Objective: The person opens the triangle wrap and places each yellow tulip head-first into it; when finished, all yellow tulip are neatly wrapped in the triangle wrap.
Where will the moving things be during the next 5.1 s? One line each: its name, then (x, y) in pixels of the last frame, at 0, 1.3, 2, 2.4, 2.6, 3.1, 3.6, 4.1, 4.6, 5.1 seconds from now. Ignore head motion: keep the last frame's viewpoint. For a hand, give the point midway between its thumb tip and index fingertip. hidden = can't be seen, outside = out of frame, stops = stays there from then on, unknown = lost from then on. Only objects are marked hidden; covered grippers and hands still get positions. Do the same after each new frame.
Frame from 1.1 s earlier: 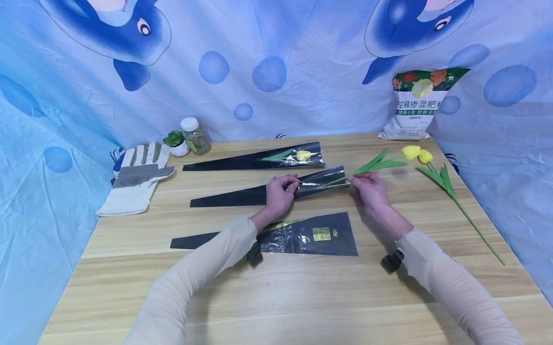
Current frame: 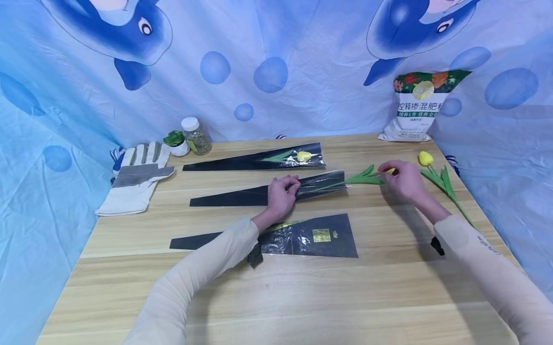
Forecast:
yellow tulip with green stem: (351, 181) (351, 181) (351, 183) (346, 184) (343, 185) (333, 187) (321, 190) (314, 190) stops
right hand: (379, 172) (372, 174) (373, 177) (368, 179) (366, 180) (357, 183) (347, 185) (342, 186) (354, 183) (362, 182)

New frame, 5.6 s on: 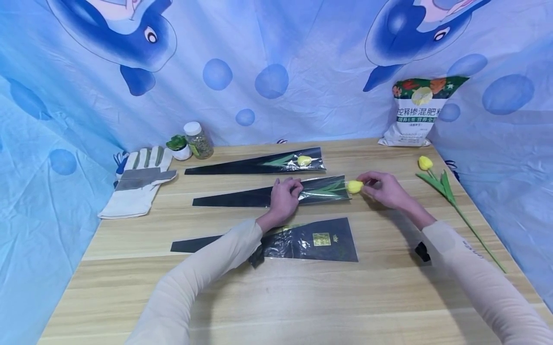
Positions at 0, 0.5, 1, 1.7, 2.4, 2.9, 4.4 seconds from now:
yellow tulip with green stem: (309, 193) (301, 192) (292, 193) (288, 191) stops
left hand: (297, 189) (298, 188) (299, 187) (299, 184) (312, 225) (310, 232) (308, 224)
right hand: (358, 185) (347, 187) (338, 187) (349, 186) (368, 206) (367, 215) (367, 217)

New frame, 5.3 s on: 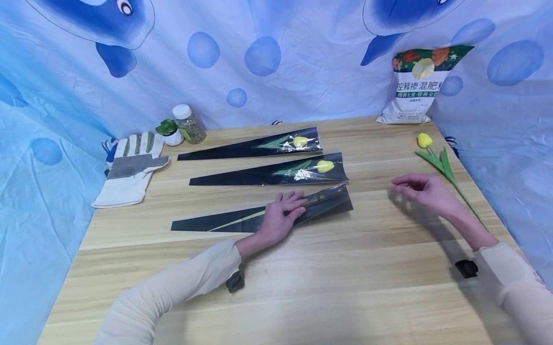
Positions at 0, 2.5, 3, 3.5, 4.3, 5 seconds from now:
yellow tulip with green stem: (452, 179) (442, 178) (439, 161) (436, 150) (434, 135) (403, 143)
right hand: (395, 186) (443, 182) (440, 169) (435, 158) (422, 145) (393, 151)

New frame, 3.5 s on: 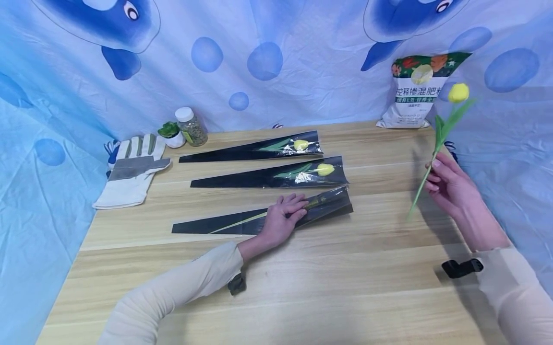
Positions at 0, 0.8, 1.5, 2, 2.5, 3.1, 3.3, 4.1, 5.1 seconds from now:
yellow tulip with green stem: (435, 153) (433, 138) (403, 147) (389, 153) (380, 163) (375, 174) (374, 176) (368, 182) (360, 200)
right hand: (434, 161) (421, 148) (393, 154) (380, 161) (371, 170) (366, 181) (363, 183) (358, 189) (367, 194)

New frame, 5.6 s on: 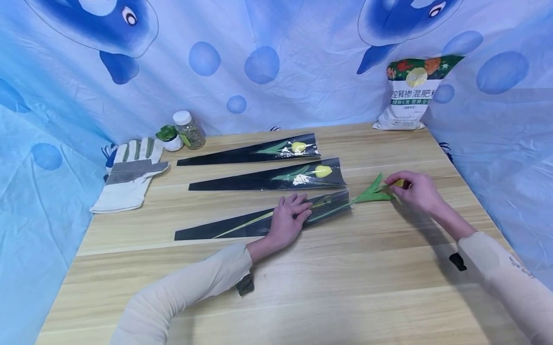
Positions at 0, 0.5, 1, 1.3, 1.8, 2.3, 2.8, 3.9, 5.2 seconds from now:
yellow tulip with green stem: (357, 200) (357, 200) (357, 201) (357, 201) (359, 202) (356, 202) (348, 204) (324, 210) (316, 212)
right hand: (387, 186) (383, 186) (384, 188) (384, 189) (388, 191) (385, 194) (375, 197) (352, 207) (368, 206)

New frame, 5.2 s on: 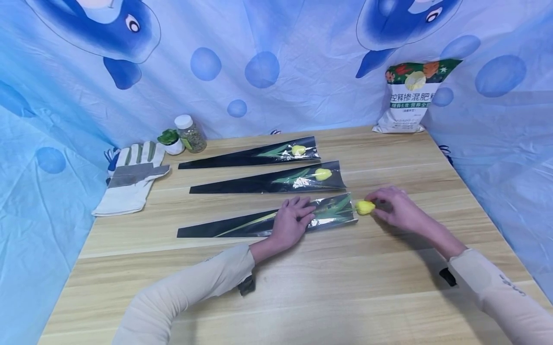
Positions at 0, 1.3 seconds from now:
yellow tulip with green stem: (316, 215) (302, 217)
right hand: (367, 208) (354, 211)

